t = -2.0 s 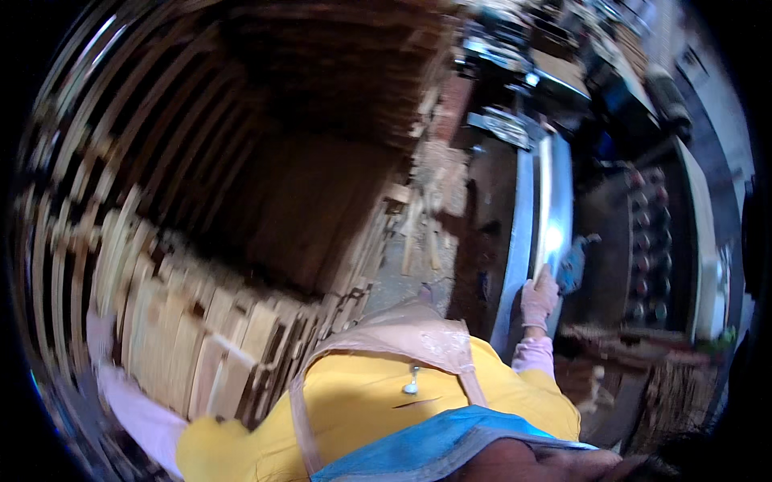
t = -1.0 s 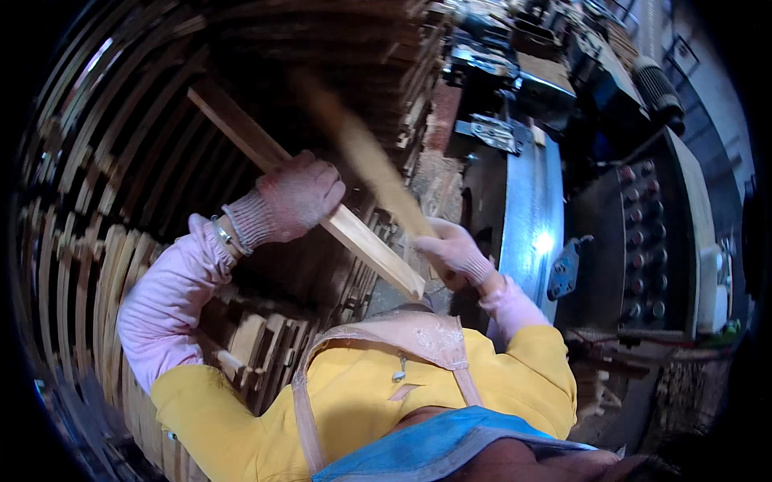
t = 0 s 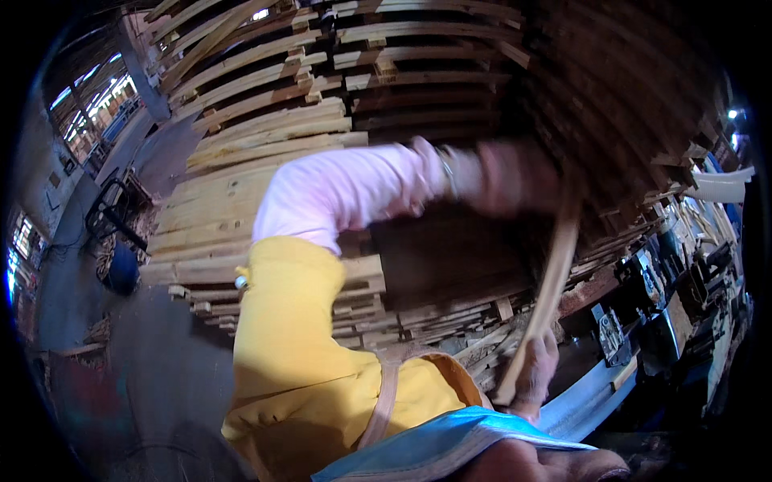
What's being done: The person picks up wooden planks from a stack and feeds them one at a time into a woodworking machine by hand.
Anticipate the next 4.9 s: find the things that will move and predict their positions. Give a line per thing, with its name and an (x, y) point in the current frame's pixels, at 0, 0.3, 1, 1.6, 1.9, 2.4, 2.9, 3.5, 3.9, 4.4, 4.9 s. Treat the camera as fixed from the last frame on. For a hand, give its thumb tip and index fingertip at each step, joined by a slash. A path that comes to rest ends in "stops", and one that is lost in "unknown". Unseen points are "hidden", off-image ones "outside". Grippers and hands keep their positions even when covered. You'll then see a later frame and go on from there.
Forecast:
wooden plank: (549, 289) (592, 407) (625, 398) hidden hidden hidden hidden hidden hidden hidden hidden
wooden plank: hidden outside (337, 37) (623, 270) (588, 426) (614, 410) hidden hidden hidden hidden hidden
pair of wooden planks: hidden hidden hidden hidden hidden (639, 133) (578, 420) (648, 399) (574, 431) (620, 397) hidden
stack of wooden planks: (229, 229) (229, 229) (229, 229) (229, 229) (229, 229) (229, 229) (229, 229) (229, 229) (229, 229) (229, 229) (295, 260)
left hand: (538, 184)/(544, 173) outside (400, 51)/(392, 49) outside unknown
right hand: (541, 345)/(542, 332) (563, 410)/(571, 407) (604, 314)/(617, 307) (559, 356)/(575, 344) (550, 428)/(560, 431) (602, 365)/(614, 358) (514, 434)/(534, 440) (601, 414)/(611, 422) (515, 455)/(527, 460) (596, 404)/(603, 411) (414, 329)/(396, 339)

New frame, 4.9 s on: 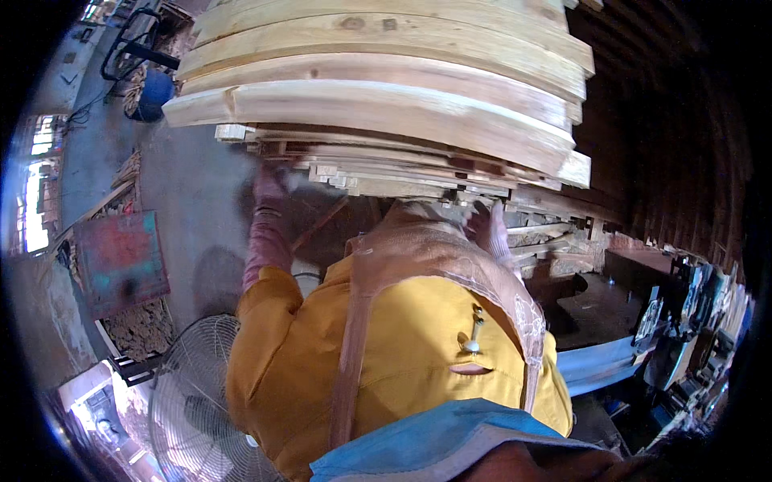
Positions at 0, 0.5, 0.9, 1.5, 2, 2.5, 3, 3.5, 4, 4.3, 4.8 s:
stack of wooden planks: (380, 90) (406, 87) (423, 110) (459, 99) (453, 98) (553, 129) (598, 144) (593, 164) (629, 179) (694, 277) (694, 277)
left hand: (286, 170)/(275, 166) (308, 169)/(301, 160) (347, 209)/(339, 201) (337, 171)/(334, 164) (323, 135)/(325, 125) (460, 234)/(490, 239) (556, 308)/(560, 303) (437, 219)/(443, 177) (575, 259)/(619, 212) (591, 160)/(643, 150) (697, 236)/(732, 275)
right hand: (503, 205)/(476, 205) (494, 194)/(460, 194) (512, 205)/(486, 205) (545, 249)/(527, 250) (507, 278)/(488, 278) (576, 298)/(560, 277) (584, 287)/(575, 275) (601, 304)/(605, 300) (640, 243)/(651, 241) (673, 300)/(681, 290) (610, 340)/(652, 344)

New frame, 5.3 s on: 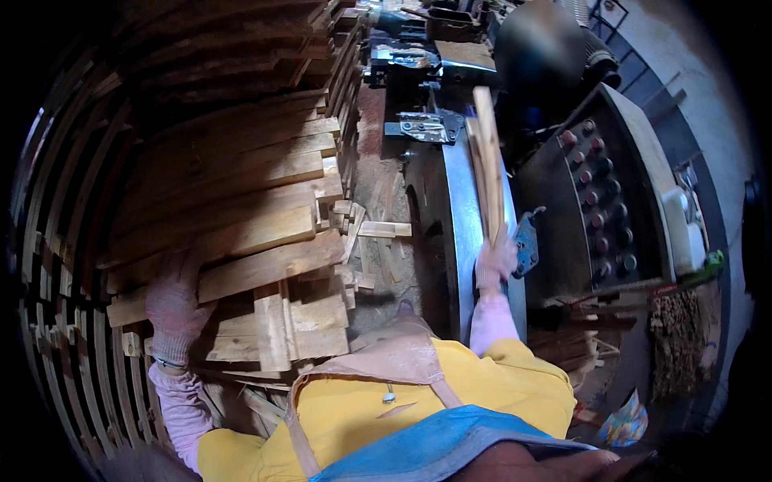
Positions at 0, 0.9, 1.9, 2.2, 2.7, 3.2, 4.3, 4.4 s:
pair of wooden planks: (232, 277) (232, 283) (484, 225) (491, 118) (487, 214) (480, 145) hidden hidden
pair of wooden planks: (217, 247) (217, 247) (217, 247) (215, 249) (213, 223) (216, 201) (493, 114) (493, 116)
pair of wooden planks: hidden hidden hidden hidden hidden (245, 223) (233, 200) (232, 198)
left hand: (207, 300)/(192, 248) (197, 300)/(194, 263) (283, 214)/(285, 164) (236, 282)/(218, 227) (187, 255)/(184, 220) (202, 221)/(207, 184) (241, 195)/(241, 143) (237, 196)/(238, 143)
right hand: (486, 239)/(506, 224) (486, 223)/(489, 216) (477, 288)/(494, 267) (485, 174)/(503, 164) (487, 279)/(500, 265) (455, 164)/(462, 149) (486, 180)/(509, 166) (485, 178)/(507, 164)

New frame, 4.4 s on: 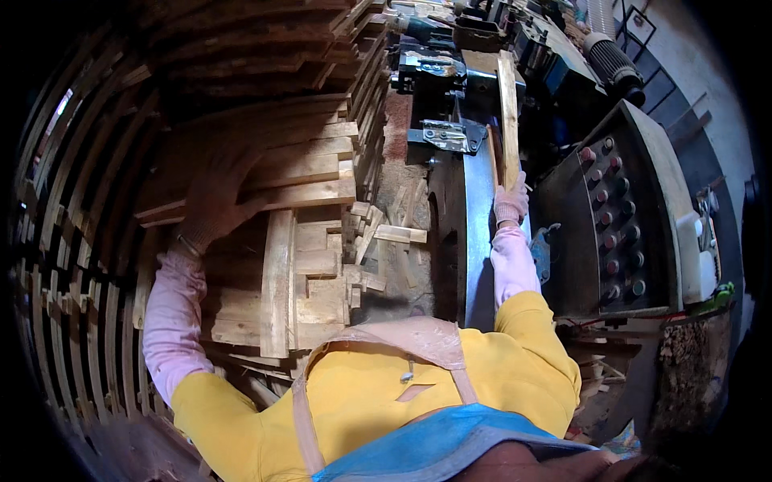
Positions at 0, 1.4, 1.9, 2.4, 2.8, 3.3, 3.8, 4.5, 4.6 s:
pair of wooden planks: (508, 127) (513, 197) (506, 160) (491, 128) (500, 224) (495, 158) (494, 138) hidden hidden
pair of wooden planks: (247, 201) (248, 210) (248, 200) (243, 203) (247, 205) (290, 169) (449, 177) (497, 129) (496, 163)
pair of wooden planks: hidden hidden hidden hidden hidden hidden (233, 196) (254, 187) (248, 193)
left hand: (252, 199)/(254, 150) (204, 220)/(198, 193) (213, 205)/(210, 178) (213, 212)/(209, 171) (211, 213)/(210, 181) (281, 164)/(293, 139) (403, 163)/(435, 140) (228, 194)/(224, 159) (221, 199)/(215, 171)
right hand: (499, 189)/(522, 176) (501, 269)/(522, 257) (502, 216)/(517, 205) (486, 188)/(505, 174) (493, 290)/(503, 281) (486, 187)/(494, 180) (453, 285)/(479, 255) (492, 189)/(510, 181) (490, 227)/(506, 217)

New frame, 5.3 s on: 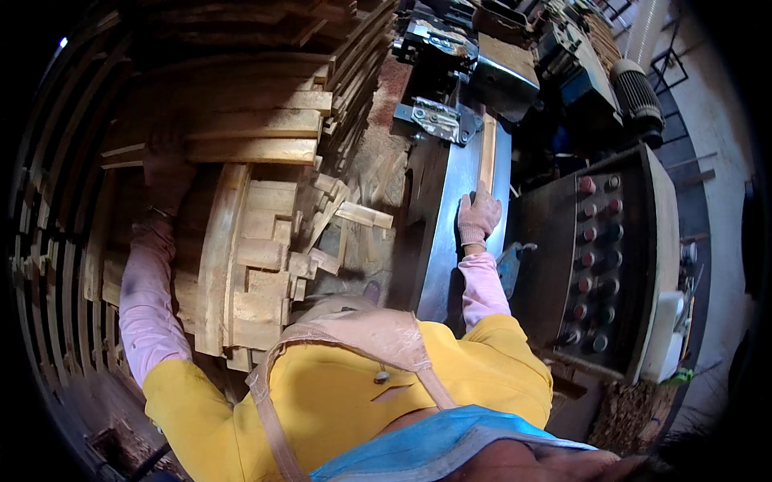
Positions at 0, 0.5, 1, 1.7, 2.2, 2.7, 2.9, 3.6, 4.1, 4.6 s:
small brush: hidden hidden outside (539, 33) (501, 128) (555, 86) (545, 23) hidden hidden hidden
pair of wooden planks: (211, 151) (212, 169) (223, 161) (209, 176) (211, 157) (197, 173) (209, 163) (184, 164) (413, 156) (498, 169)
pair of wooden planks: hidden hidden hidden hidden hidden hidden hidden hidden (178, 148) (200, 135)
left hand: (183, 154)/(180, 120) (177, 175)/(170, 142) (184, 163)/(182, 131) (176, 174)/(171, 146) (177, 153)/(177, 119) (154, 185)/(148, 157) (175, 168)/(166, 137) (200, 145)/(200, 113) (350, 150)/(386, 127) (197, 150)/(186, 112)
right hand: (466, 197)/(480, 184) (450, 18)/(475, 8) outside (560, 27)/(565, 28) (508, 130)/(514, 128) (576, 92)/(576, 88) (561, 29)/(564, 29) (316, 171)/(296, 105) (413, 275)/(445, 251) (476, 235)/(500, 223)

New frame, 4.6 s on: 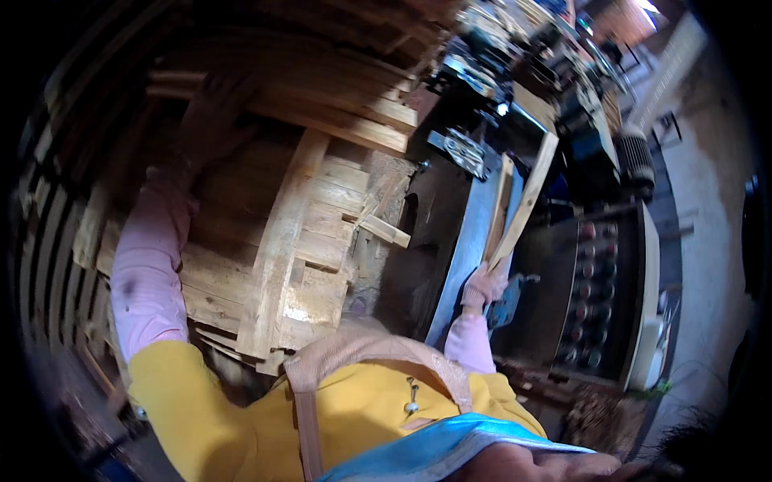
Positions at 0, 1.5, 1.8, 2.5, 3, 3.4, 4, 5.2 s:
pair of wooden planks: (521, 207) (558, 245) (558, 245) hidden hidden hidden hidden hidden
pair of wooden planks: (277, 106) (459, 180) (495, 266) (510, 198) (538, 197) (519, 209) (506, 202) hidden
pair of wooden planks: hidden (286, 87) (286, 87) (273, 80) (266, 82) (276, 81) (328, 109) (532, 179)
left hand: (248, 122)/(253, 77) (456, 171)/(478, 172) (372, 141)/(400, 106) (239, 77)/(247, 43) (235, 73)/(250, 45) (249, 73)/(272, 43) (287, 107)/(313, 81) (323, 109)/(355, 71)
right hand: (483, 263)/(506, 255) (425, 284)/(459, 254) (439, 326)/(469, 317) (473, 255)/(497, 247) (491, 239)/(513, 240) (472, 257)/(494, 250) (486, 239)/(488, 240) (496, 221)/(517, 222)

